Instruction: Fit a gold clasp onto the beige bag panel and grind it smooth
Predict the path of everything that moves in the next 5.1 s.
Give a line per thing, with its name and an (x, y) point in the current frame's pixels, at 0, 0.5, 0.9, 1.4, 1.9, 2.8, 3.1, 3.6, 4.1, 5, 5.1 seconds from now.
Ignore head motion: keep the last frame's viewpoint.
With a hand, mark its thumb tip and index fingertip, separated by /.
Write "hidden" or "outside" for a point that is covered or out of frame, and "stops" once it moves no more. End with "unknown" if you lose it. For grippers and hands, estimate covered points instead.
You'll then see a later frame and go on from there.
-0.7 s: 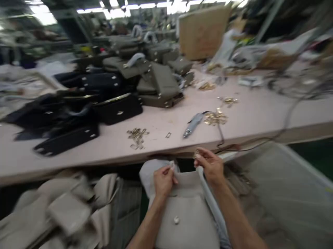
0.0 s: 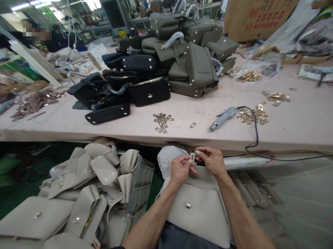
gold clasp: (195, 156) (194, 156) (196, 157) (194, 165) (196, 173) (195, 175) (194, 174) (192, 172) (193, 173) (194, 167) (194, 168)
left hand: (195, 159)/(193, 160) (195, 157)/(190, 158) (195, 159)/(192, 159) (192, 164)/(195, 164) (194, 172)/(190, 169) (195, 176)/(192, 175) (195, 177)/(193, 176) (195, 172)/(191, 172) (193, 169)/(190, 169) (197, 169)/(199, 168) (196, 169)/(200, 170)
right hand: (196, 151)/(196, 150) (197, 153)/(195, 152) (199, 153)/(198, 151) (200, 166)/(197, 164) (201, 177)/(200, 166) (198, 174)/(196, 171) (196, 175)/(194, 171) (195, 174)/(193, 172) (199, 180)/(192, 176) (197, 166)/(195, 167) (197, 166)/(196, 168)

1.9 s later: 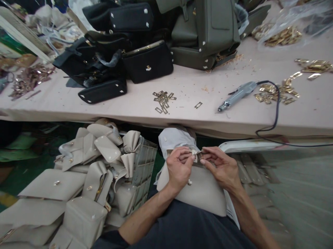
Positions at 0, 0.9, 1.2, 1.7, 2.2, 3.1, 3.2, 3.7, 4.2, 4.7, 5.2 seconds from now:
gold clasp: (197, 156) (196, 158) (195, 157) (194, 156) (194, 157) (196, 151) (196, 152) (198, 153) (199, 153) (198, 153) (194, 146)
left hand: (195, 156)/(191, 152) (196, 159)/(193, 158) (196, 160)/(194, 159) (196, 156)/(192, 156) (195, 152)/(192, 152) (199, 153)/(201, 151) (198, 153)/(202, 154) (197, 153)/(201, 161) (203, 155)/(202, 152) (204, 153)/(198, 152) (198, 145)/(196, 146)
right hand: (203, 160)/(203, 150) (200, 158)/(198, 155) (197, 158)/(196, 155) (196, 158)/(194, 155) (200, 163)/(193, 160) (200, 149)/(197, 151) (199, 150)/(198, 152) (197, 151)/(199, 151) (200, 149)/(202, 148) (199, 150)/(199, 148) (198, 125)/(197, 124)

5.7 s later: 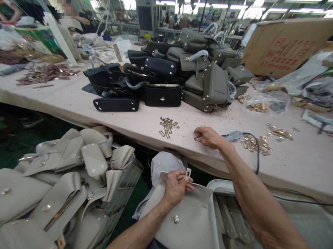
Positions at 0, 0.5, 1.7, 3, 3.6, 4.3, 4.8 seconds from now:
rectangular metal backing plate: (196, 138) (194, 142) (189, 172) stops
left hand: (192, 175)/(190, 176) (191, 174)/(189, 174) (192, 175)/(195, 176) (192, 175)/(195, 172) stops
right hand: (200, 139)/(194, 136) (195, 145)/(194, 144) (192, 169)/(190, 167) (193, 171)/(191, 168) (192, 171)/(191, 170) stops

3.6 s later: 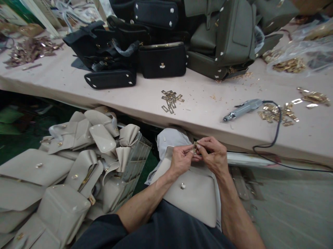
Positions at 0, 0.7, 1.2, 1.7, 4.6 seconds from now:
gray corded electric rotary tool: (243, 110) (243, 110) (243, 110) (243, 110) (273, 95)
right hand: (199, 145)/(197, 144) (198, 146)/(196, 143) (198, 145)/(196, 145) (202, 141)/(201, 141) (308, 76)/(293, 78)

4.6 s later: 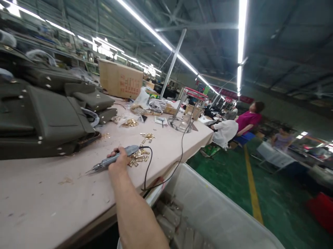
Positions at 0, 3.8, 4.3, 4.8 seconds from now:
right hand: (124, 140)/(120, 142) (115, 145)/(114, 152) (117, 143)/(118, 151) unknown

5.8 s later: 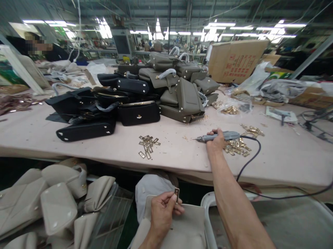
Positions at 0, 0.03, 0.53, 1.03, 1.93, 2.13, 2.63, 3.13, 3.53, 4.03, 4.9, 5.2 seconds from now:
beige leather bag: (178, 232) (178, 232) (178, 232) (178, 233) outside outside outside outside outside outside outside outside
rectangular metal backing plate: (177, 194) (177, 194) (177, 194) (176, 194) (175, 194) (173, 194) (172, 195) (173, 195) (173, 198) stops
gray corded electric rotary tool: (219, 137) (218, 137) (220, 138) (220, 138) (230, 163) (216, 186) (206, 192) (195, 192) (186, 187) (186, 184) (183, 184) (181, 183)
left hand: (178, 194)/(180, 197) (178, 194)/(180, 197) (178, 194)/(180, 197) (178, 194)/(179, 196) (176, 194)/(179, 202) (175, 195)/(178, 202) (174, 196)/(177, 203) (175, 198)/(178, 204) (175, 200)/(178, 205) (175, 202)/(178, 205) (173, 199)/(176, 202) (173, 201)/(176, 205)
right hand: (219, 128)/(219, 132) (219, 128)/(219, 132) (222, 128)/(221, 133) (221, 128)/(221, 133) (226, 150)/(226, 154) (208, 174)/(212, 176) (193, 179)/(198, 180) (176, 182)/(181, 185) (167, 185)/(174, 183) (167, 179)/(174, 181) (162, 180)/(169, 180) unknown

